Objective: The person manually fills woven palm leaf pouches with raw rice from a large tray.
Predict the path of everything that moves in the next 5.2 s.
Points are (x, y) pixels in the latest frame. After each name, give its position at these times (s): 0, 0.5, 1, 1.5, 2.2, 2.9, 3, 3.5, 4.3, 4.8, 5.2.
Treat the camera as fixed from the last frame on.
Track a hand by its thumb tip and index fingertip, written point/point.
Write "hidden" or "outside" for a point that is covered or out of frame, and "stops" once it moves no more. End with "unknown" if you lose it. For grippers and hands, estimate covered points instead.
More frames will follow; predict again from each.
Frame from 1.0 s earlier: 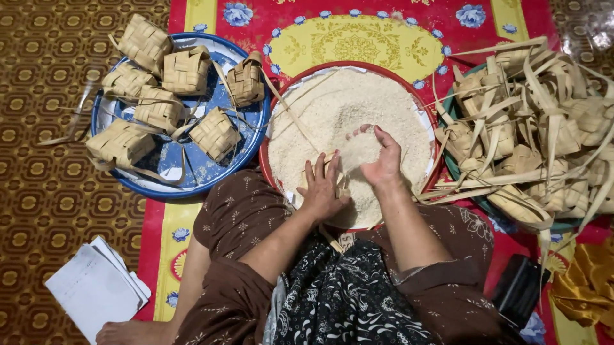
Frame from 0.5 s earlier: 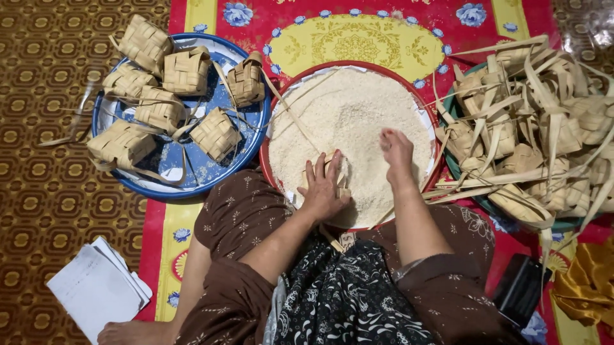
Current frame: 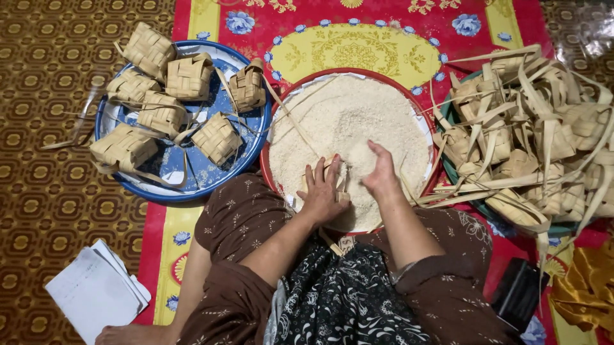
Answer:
right hand: (377, 149)/(369, 149) (362, 141)/(354, 141) (363, 153)/(364, 148) (375, 139)/(363, 141) (339, 189)/(337, 174) (348, 189)/(336, 176) (352, 186)/(337, 169) (340, 179)/(337, 175) (377, 148)/(381, 137) (374, 149)/(367, 149) (380, 133)/(369, 130)

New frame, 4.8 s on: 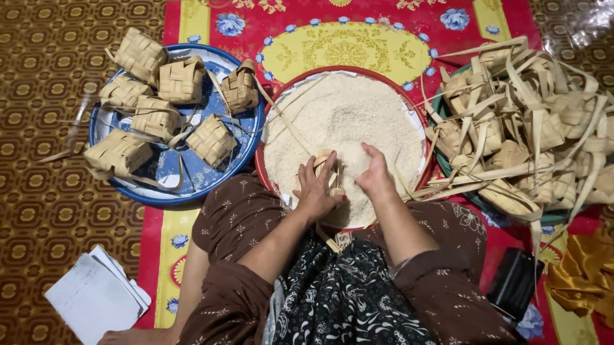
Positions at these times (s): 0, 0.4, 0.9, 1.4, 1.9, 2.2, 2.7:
right hand: (368, 148)/(361, 149) (372, 132)/(361, 129) (366, 130)/(359, 125) (364, 146)/(357, 149) (369, 131)/(355, 132) (359, 131)/(347, 134) (352, 144)/(347, 140)

